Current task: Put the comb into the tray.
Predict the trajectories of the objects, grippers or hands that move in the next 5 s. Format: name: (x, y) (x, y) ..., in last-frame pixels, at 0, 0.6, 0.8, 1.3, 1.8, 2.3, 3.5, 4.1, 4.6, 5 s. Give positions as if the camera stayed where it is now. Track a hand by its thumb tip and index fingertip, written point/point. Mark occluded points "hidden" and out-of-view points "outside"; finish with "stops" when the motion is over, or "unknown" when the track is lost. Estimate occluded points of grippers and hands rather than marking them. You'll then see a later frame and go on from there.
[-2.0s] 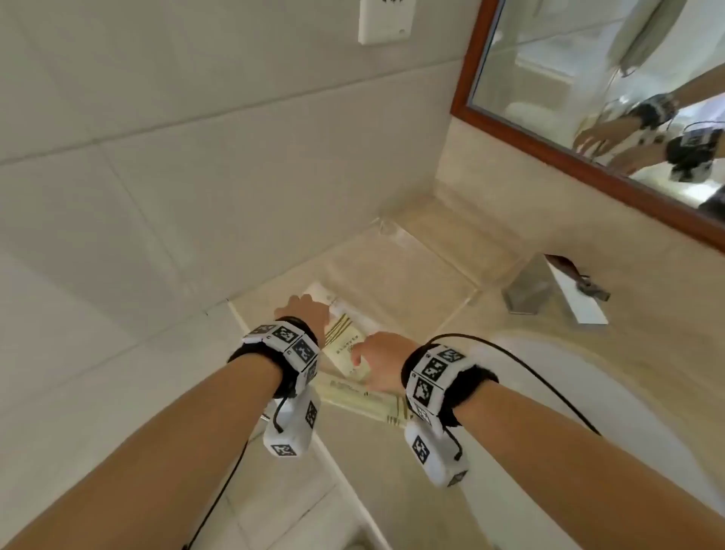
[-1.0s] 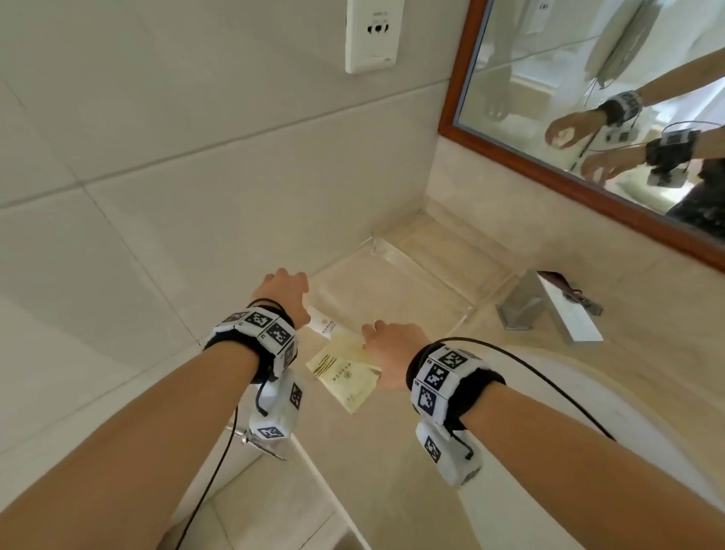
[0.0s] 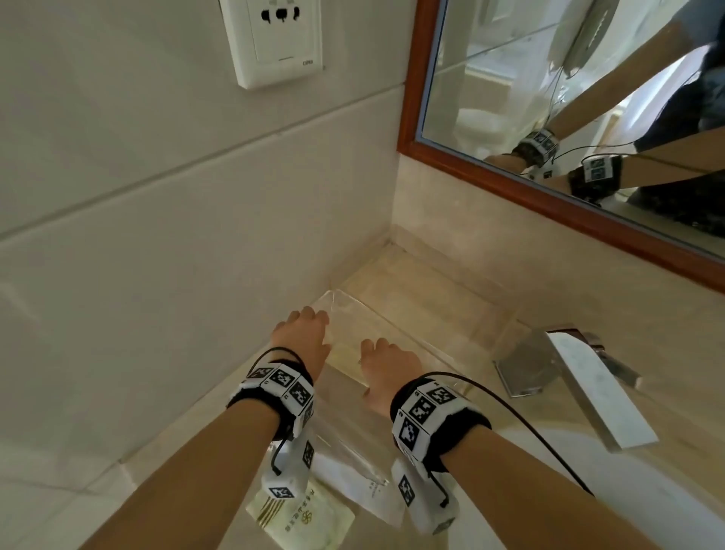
long yellow comb packet: (353, 367) (342, 376) (341, 378) (350, 446) stops
flat yellow striped sachet: (304, 516) (304, 516) (304, 516) (304, 516) (304, 516) (274, 508) (262, 358) (335, 330) (359, 336) (359, 335)
long white toothbrush packet: (353, 482) (353, 482) (353, 482) (353, 482) (353, 482) (279, 446) (311, 387) (364, 425) stops
left hand: (332, 337)/(327, 317) (317, 341)/(329, 321) (313, 342)/(325, 321) (285, 383)/(297, 356) (308, 519)/(284, 461) (281, 516)/(265, 441) (258, 350)/(258, 317) (326, 330)/(329, 296) (370, 355)/(360, 324) (366, 350)/(351, 315)
right hand: (368, 391)/(368, 353) (368, 399)/(358, 367) (371, 403)/(355, 370) (346, 429)/(330, 406) (326, 508)/(297, 465) (311, 504)/(284, 441) (330, 402)/(321, 387) (380, 381)/(374, 387) (394, 400)/(380, 384) (372, 417)/(371, 385)

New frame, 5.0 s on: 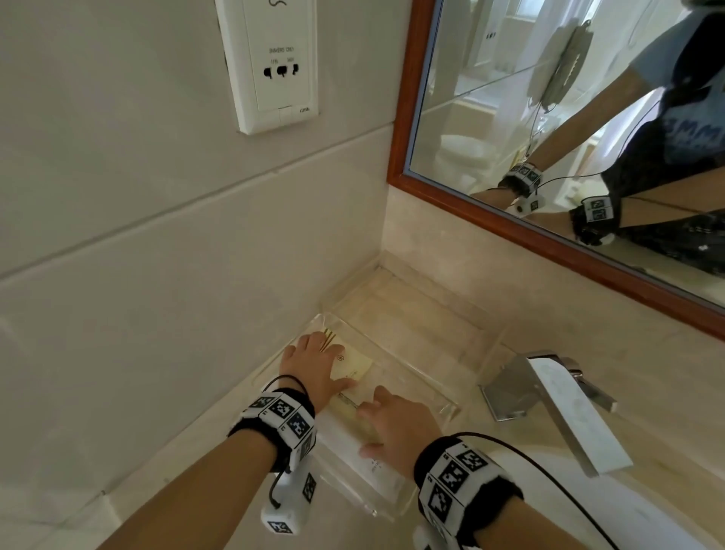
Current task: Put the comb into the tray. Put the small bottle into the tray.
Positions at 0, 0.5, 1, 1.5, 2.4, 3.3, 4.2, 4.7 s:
small round white soap: hidden hidden hidden outside outside outside (390, 439) (317, 369)
clear packet with dark item: hidden hidden hidden hidden hidden outside (498, 504) (375, 390)
left hand: (355, 375)/(342, 339) (358, 365)/(356, 333) (645, 448)/(640, 419) outside outside outside (398, 455)/(392, 415) (322, 382)/(321, 345)
right hand: (361, 444)/(360, 411) (396, 415)/(392, 385) outside/(706, 487) outside outside outside (528, 489)/(486, 453) (397, 388)/(382, 374)

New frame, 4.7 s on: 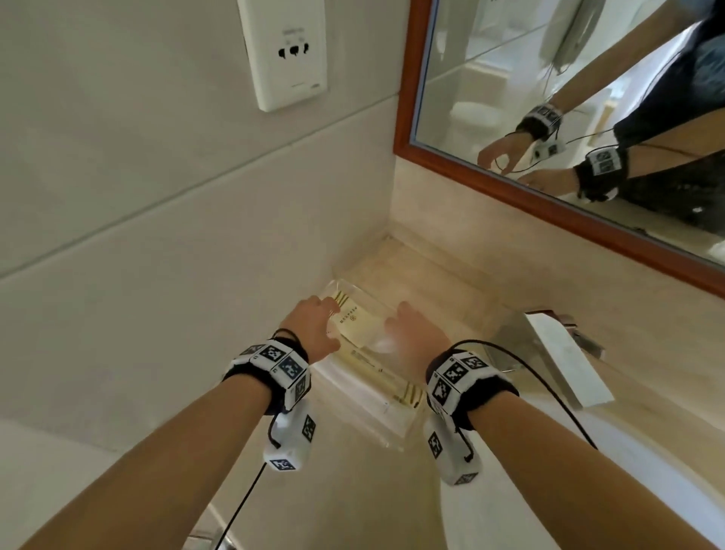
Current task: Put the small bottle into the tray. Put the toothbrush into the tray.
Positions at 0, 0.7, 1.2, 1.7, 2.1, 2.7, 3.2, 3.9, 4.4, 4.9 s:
small round white soap: (333, 327) (330, 318) (320, 318) (340, 342) (334, 344) stops
clear packet with dark item: (385, 341) (380, 346) (383, 346) (382, 345) (388, 347) (397, 352) (404, 356) stops
left hand: (338, 338)/(336, 307) (336, 323)/(335, 298) (327, 325)/(324, 299) (352, 351)/(346, 325) (358, 334)/(345, 318) (534, 355)/(533, 328) outside outside outside outside
right hand: (405, 341)/(391, 330) (409, 356)/(387, 337) (397, 356)/(396, 341) (399, 352)/(400, 343) (395, 351)/(401, 340) (579, 383)/(573, 365) outside outside outside outside

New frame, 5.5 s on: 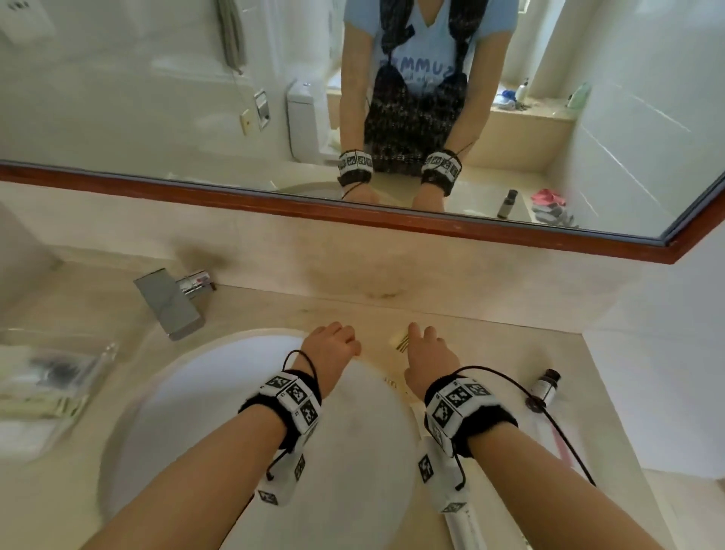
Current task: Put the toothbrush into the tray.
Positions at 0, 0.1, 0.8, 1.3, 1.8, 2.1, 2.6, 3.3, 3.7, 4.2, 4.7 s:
long yellow comb packet: (383, 378) (359, 376) (102, 400) (71, 391) (64, 405) (41, 404) (12, 405) (20, 402) stops
flat yellow striped sachet: (401, 342) (373, 346) (150, 384) (62, 341) (2, 354) outside outside outside outside stops
left hand: (332, 367)/(345, 375) (289, 398)/(317, 383) (46, 429)/(58, 413) outside/(29, 411) (10, 429)/(25, 409) outside outside outside outside outside outside
right hand: (415, 367)/(412, 328) (389, 369)/(383, 331) (163, 401)/(156, 366) (70, 354)/(59, 329) outside outside outside outside outside outside (4, 343)/outside

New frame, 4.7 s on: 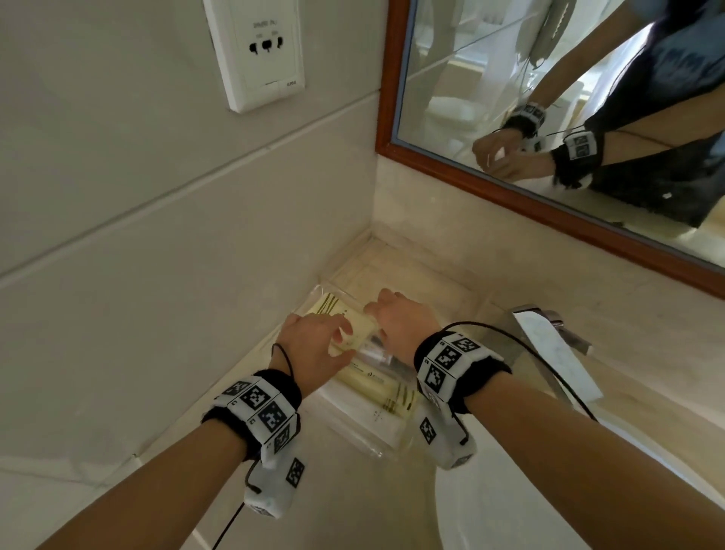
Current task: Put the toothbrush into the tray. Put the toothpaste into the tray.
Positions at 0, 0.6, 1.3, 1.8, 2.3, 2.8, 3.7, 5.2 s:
long white toothbrush packet: hidden hidden outside outside outside outside (379, 412) (355, 411)
small yellow box: hidden hidden hidden outside outside outside (423, 382) (329, 311)
left hand: (358, 346)/(352, 331) (614, 437)/(611, 416) outside outside outside outside (333, 408)/(352, 404) (312, 386)/(324, 376)
right hand: (384, 327)/(366, 306) (648, 431)/(616, 392) outside outside outside outside (434, 411)/(424, 366) (333, 333)/(331, 320)

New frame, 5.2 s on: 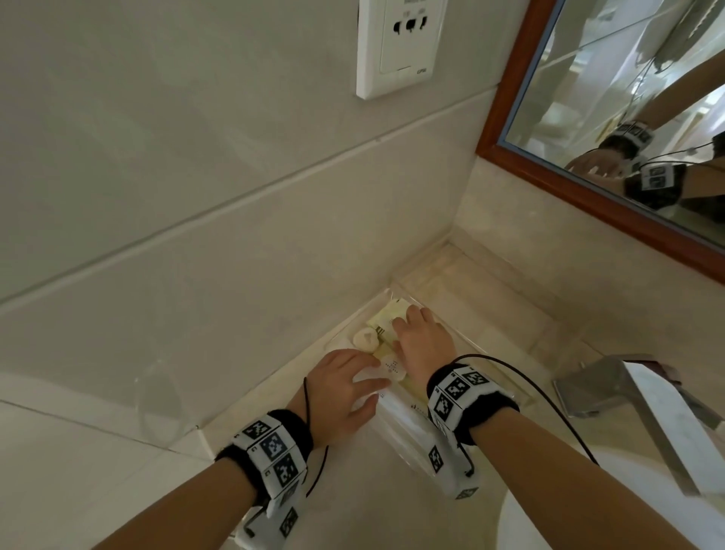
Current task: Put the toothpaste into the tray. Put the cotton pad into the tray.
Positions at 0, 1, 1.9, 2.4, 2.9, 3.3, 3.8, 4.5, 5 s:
long white toothbrush packet: (402, 422) (349, 351) stops
small yellow box: (395, 315) (416, 324) stops
small yellow box: outside outside outside outside outside outside outside (455, 428) hidden
clear packet with pink item: hidden hidden hidden outside outside outside outside (504, 423) (466, 364)
left hand: (376, 396)/(388, 387) (557, 519)/(572, 500) outside outside outside outside outside (395, 451)/(431, 429) (361, 371)/(402, 343)
right hand: (401, 342)/(399, 327) (638, 491)/(605, 439) outside outside outside outside outside (545, 457)/(517, 397) (469, 383)/(476, 348)

